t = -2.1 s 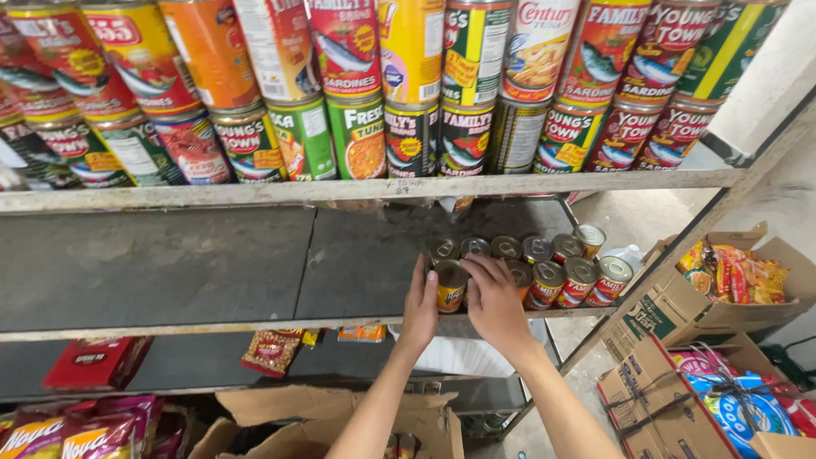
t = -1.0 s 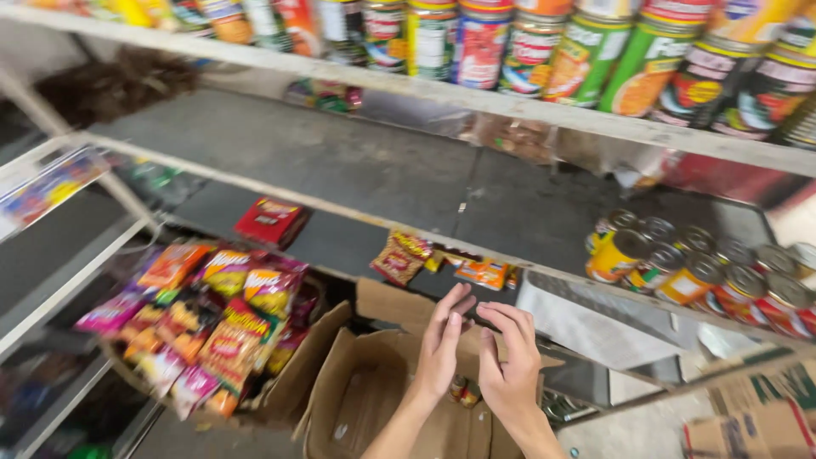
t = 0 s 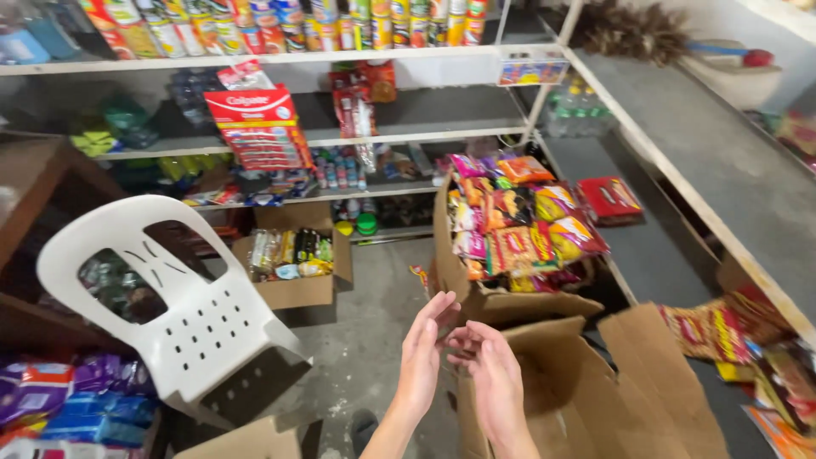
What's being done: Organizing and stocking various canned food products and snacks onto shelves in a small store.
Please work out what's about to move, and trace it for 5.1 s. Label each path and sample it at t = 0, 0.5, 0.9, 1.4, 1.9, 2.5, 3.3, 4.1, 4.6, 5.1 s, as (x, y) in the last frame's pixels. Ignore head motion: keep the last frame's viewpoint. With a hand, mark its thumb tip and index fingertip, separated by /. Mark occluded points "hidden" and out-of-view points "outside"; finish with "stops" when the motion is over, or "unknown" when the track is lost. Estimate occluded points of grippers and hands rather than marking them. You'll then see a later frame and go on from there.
left hand: (430, 319)/(442, 295) (354, 236)/(367, 218) (331, 198)/(343, 183) (347, 128)/(355, 116) (341, 103)/(348, 95) (324, 36)/(325, 23) outside outside outside outside
right hand: (490, 341)/(470, 325) (415, 256)/(399, 248) (394, 215)/(379, 211) (401, 148)/(388, 150) (390, 120)/(378, 123) (353, 44)/(351, 37) outside outside outside outside

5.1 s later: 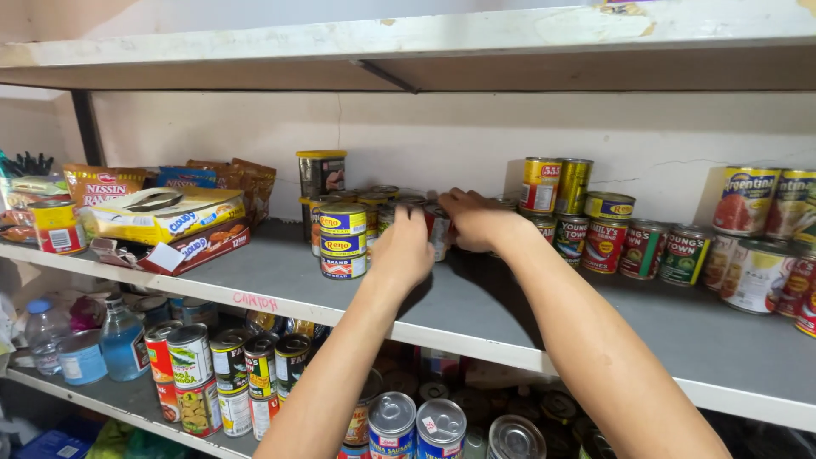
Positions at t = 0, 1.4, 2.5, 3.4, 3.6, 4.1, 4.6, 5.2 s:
white and green Young's Town mackerel can: (393, 222) (510, 309) hidden hidden hidden hidden hidden hidden
orange Uni-Pak squid can: (436, 231) (572, 284) hidden hidden hidden hidden hidden hidden
left hand: (425, 246)/(417, 214) (499, 285)/(518, 272) unknown
right hand: (452, 239)/(438, 201) (608, 251)/(576, 227) unknown

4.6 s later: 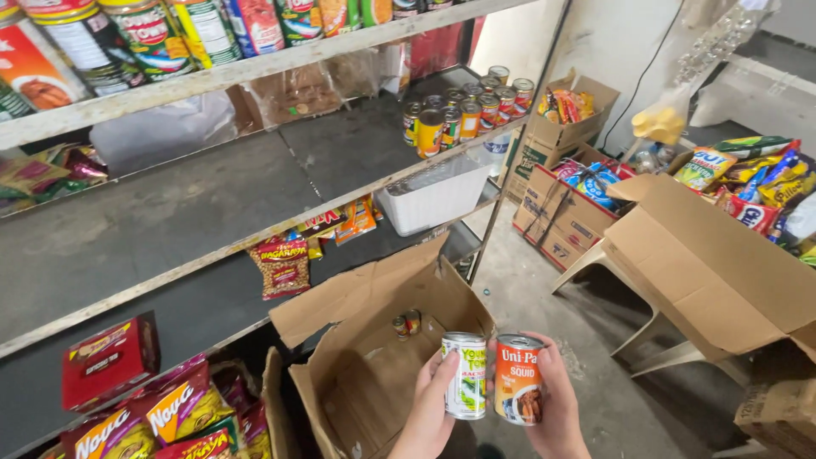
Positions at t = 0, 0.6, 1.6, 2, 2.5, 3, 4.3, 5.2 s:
white and green Young's Town mackerel can: (464, 375) (521, 313) (469, 255) (421, 219) (384, 181) (378, 174) (392, 190) (391, 182)
orange Uni-Pak squid can: (519, 380) (576, 314) (512, 247) (460, 204) (418, 162) (414, 148) (395, 138) (391, 139)
left hand: (453, 355)/(471, 350) (507, 296)/(522, 290) (474, 244)/(470, 235) (429, 207)/(411, 203) (385, 164)/(377, 166) (374, 159)/(369, 160) (392, 176)/(384, 180) (392, 169)/(384, 167)
right hand: (545, 353)/(521, 337) (588, 289)/(563, 281) (513, 231)/(500, 220) (455, 195)/(448, 176) (408, 155)/(400, 143) (403, 144)/(391, 132) (399, 144)/(384, 125) (397, 148)/(380, 127)

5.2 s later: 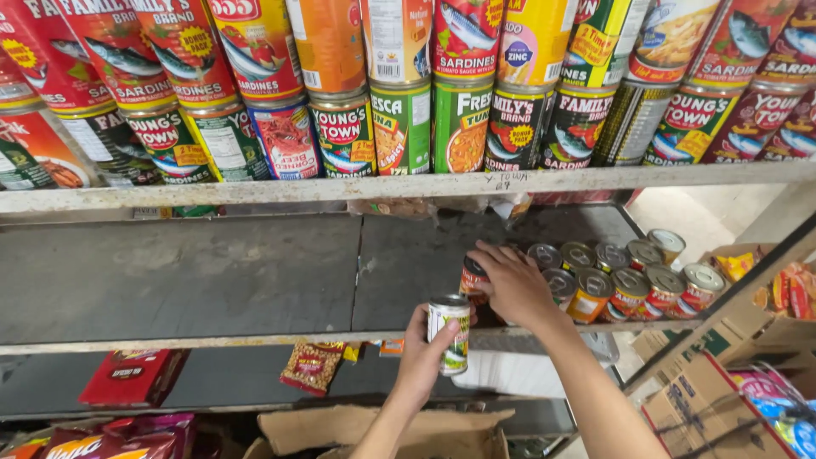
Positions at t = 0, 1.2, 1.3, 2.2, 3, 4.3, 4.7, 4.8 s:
white and green Young's Town mackerel can: (449, 334) (462, 294) (465, 292) (478, 287) (477, 293) (501, 294) (501, 294) hidden
yellow-labelled can: (516, 300) (516, 300) (516, 300) (511, 283) (510, 279) (536, 286) (536, 286) hidden
left hand: (455, 321)/(451, 307) (474, 299)/(451, 266) (476, 295)/(451, 263) (497, 299)/(453, 258) (498, 311)/(458, 254) (457, 384)/(422, 338) outside outside
right hand: (485, 286)/(473, 252) (493, 270)/(488, 237) (500, 262)/(500, 233) (505, 297)/(504, 278) (503, 295)/(505, 281) unknown

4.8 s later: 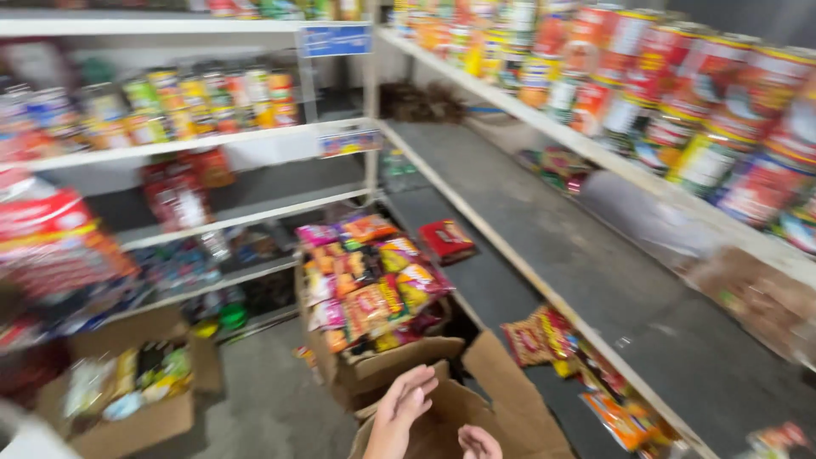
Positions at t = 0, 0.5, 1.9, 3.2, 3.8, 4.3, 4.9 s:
left hand: (419, 395)/(424, 372) (177, 430)/(195, 392) outside outside/(23, 88) (52, 4)/outside outside outside
right hand: (482, 442)/(480, 431) (328, 406)/(315, 394) (76, 332)/(53, 328) (77, 109)/(72, 98) (83, 0)/outside (127, 4)/outside outside

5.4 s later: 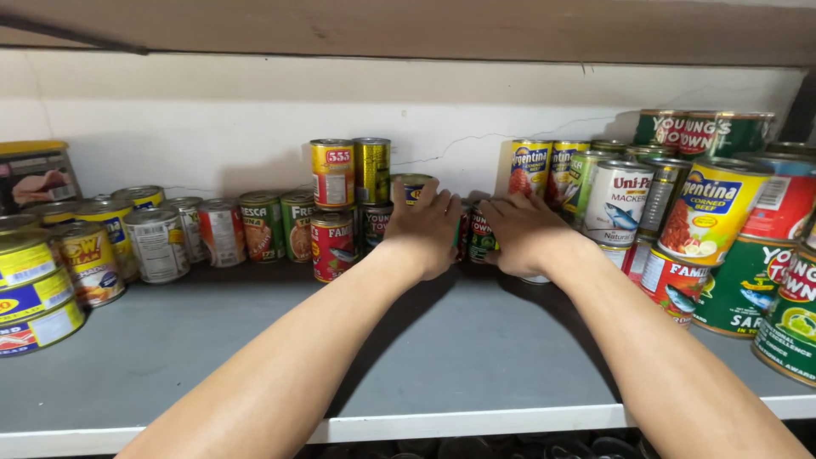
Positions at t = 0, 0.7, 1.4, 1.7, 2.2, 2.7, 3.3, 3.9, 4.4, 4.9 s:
green Young's Town sardines can: (483, 232) (500, 231) hidden hidden hidden hidden hidden hidden hidden hidden
left hand: (455, 251)/(455, 193) (450, 253)/(458, 201) (483, 260)/(430, 202) (395, 377)/(360, 297) outside unknown
right hand: (485, 261)/(484, 203) (494, 255)/(484, 213) (517, 261)/(566, 174) (560, 334)/(570, 245) outside unknown

